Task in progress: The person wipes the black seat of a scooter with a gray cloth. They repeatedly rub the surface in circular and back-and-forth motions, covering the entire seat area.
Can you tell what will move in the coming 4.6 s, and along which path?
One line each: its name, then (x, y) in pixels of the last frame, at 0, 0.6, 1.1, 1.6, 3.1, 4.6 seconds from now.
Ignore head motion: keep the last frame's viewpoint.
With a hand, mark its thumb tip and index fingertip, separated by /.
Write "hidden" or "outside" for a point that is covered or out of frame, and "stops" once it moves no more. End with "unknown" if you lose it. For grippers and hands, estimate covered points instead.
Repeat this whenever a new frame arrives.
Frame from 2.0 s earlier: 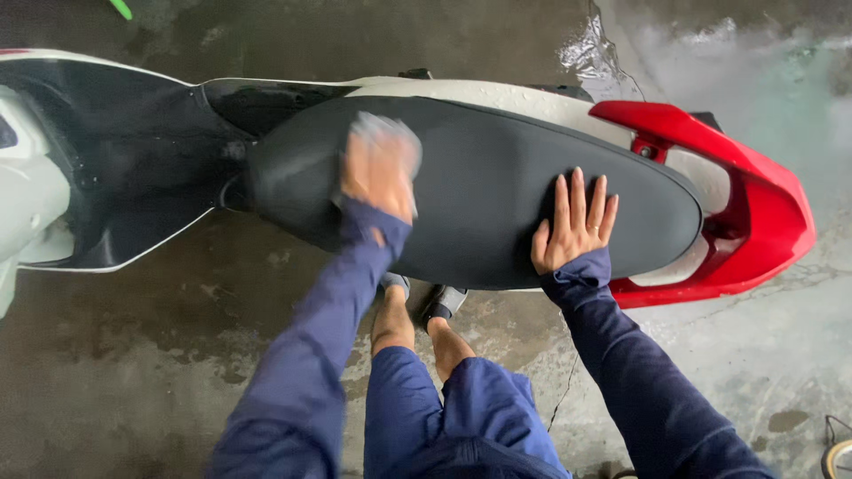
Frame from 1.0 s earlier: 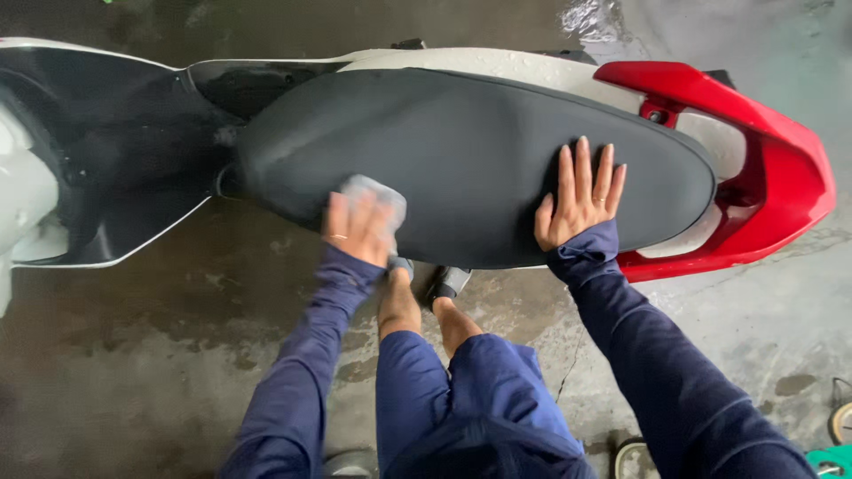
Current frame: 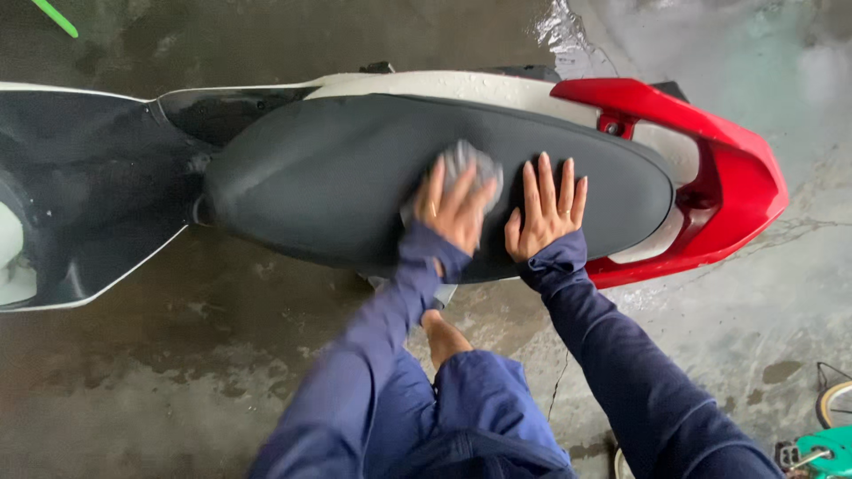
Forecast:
gray cloth: (459, 180) (436, 137) (388, 124) (320, 136) (396, 219) (434, 134)
left hand: (478, 198)/(491, 169) (453, 157)/(466, 125) (413, 142)/(415, 109) (357, 149)/(360, 122) (422, 249)/(430, 228) (447, 167)/(458, 136)

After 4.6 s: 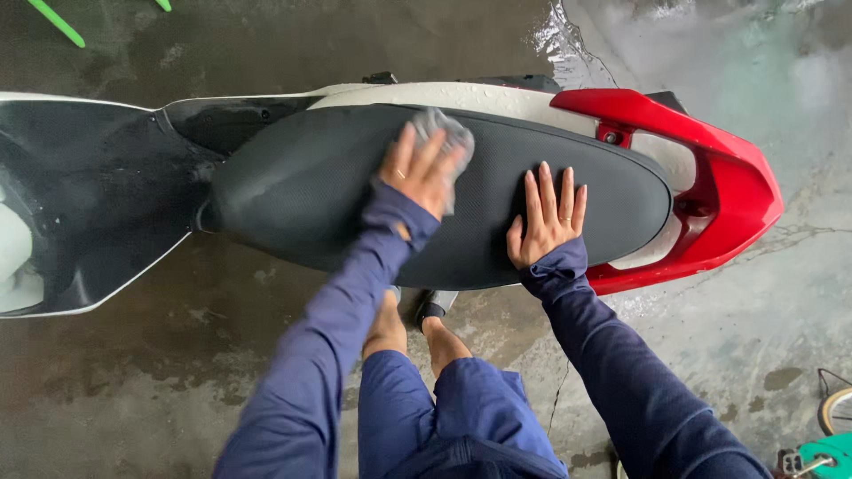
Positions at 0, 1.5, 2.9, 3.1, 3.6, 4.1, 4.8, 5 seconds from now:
gray cloth: (437, 146) (377, 219) (489, 158) (523, 135) (572, 135) (584, 190) (649, 227) (562, 231)
left hand: (450, 178)/(460, 148) (397, 238)/(406, 219) (410, 241)/(412, 205) stops
right hand: (519, 219)/(528, 172) (517, 218)/(527, 171) (465, 176)/(457, 149) (488, 154)/(487, 121) (534, 160)/(535, 114) (562, 203)/(565, 169) (610, 237)/(629, 211) (536, 252)/(534, 227)

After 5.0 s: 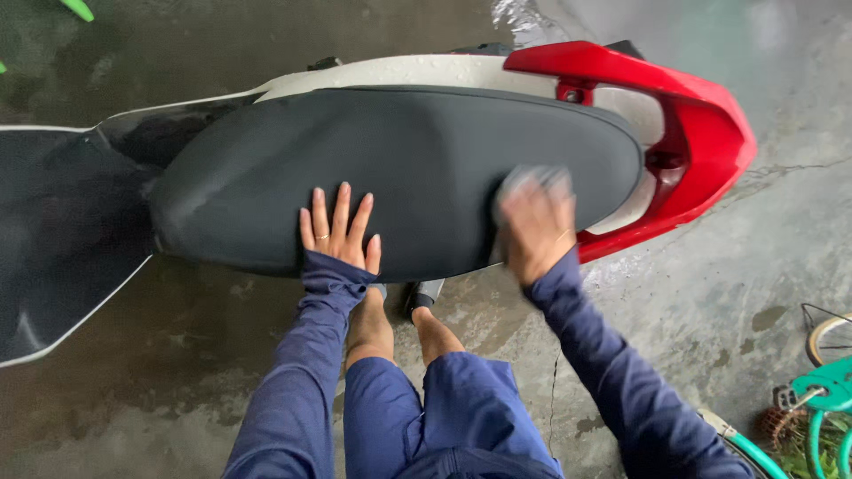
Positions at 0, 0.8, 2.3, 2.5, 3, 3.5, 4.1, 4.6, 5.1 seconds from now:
gray cloth: (534, 202) (443, 177) (430, 143) (435, 117) (432, 119) (498, 142) (555, 184) (598, 202) (457, 196)
right hand: (510, 228)/(505, 201) (422, 207)/(403, 178) (421, 160)/(398, 127) (421, 143)/(408, 107) (419, 144)/(404, 110) (471, 163)/(475, 118) (545, 192)/(548, 155) (569, 216)/(582, 185) (442, 233)/(426, 203)

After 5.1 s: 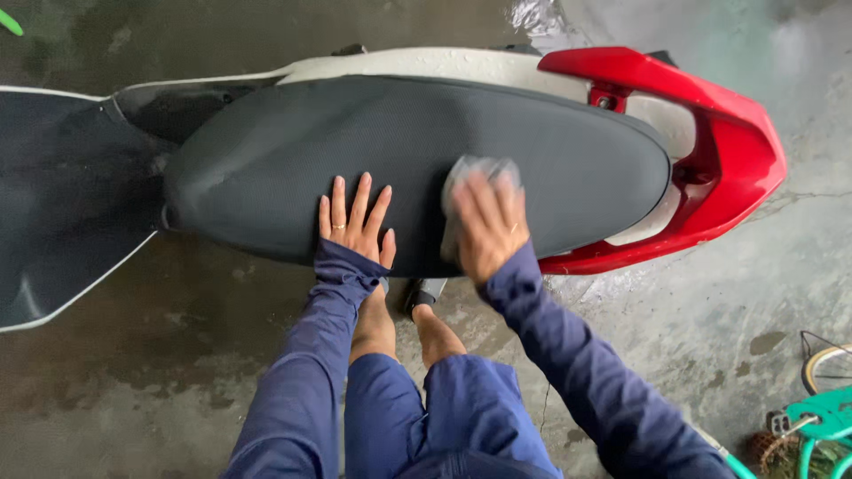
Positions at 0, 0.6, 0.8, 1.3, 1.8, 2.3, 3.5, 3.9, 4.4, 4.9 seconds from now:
gray cloth: (479, 197) (430, 124) (425, 143) (514, 100) (565, 115) (581, 185) (471, 223) (448, 175) (405, 93) (399, 130)
left hand: (390, 230)/(391, 188) (392, 233)/(388, 189) (392, 233)/(387, 189) (391, 231)/(388, 187) (390, 232)/(385, 187) (390, 231)/(385, 186) (431, 261)/(431, 216) (483, 195)/(468, 156) (444, 128)/(444, 83) (421, 151)/(431, 117)
right hand: (460, 233)/(448, 202) (416, 155)/(396, 114) (419, 156)/(392, 122) (490, 122)/(491, 82) (526, 148)/(519, 106) (565, 213)/(569, 175) (452, 255)/(449, 215) (515, 183)/(517, 141) (520, 187)/(516, 147) (521, 191)/(517, 147)

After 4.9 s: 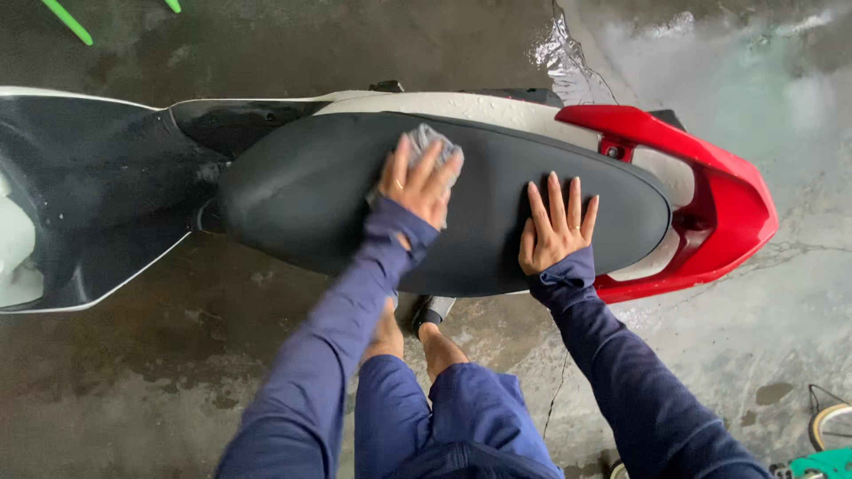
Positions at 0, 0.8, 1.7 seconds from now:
gray cloth: (426, 160) (361, 169) (365, 244)
left hand: (444, 179)/(455, 151) (380, 178)/(382, 151) (374, 251)/(369, 233)

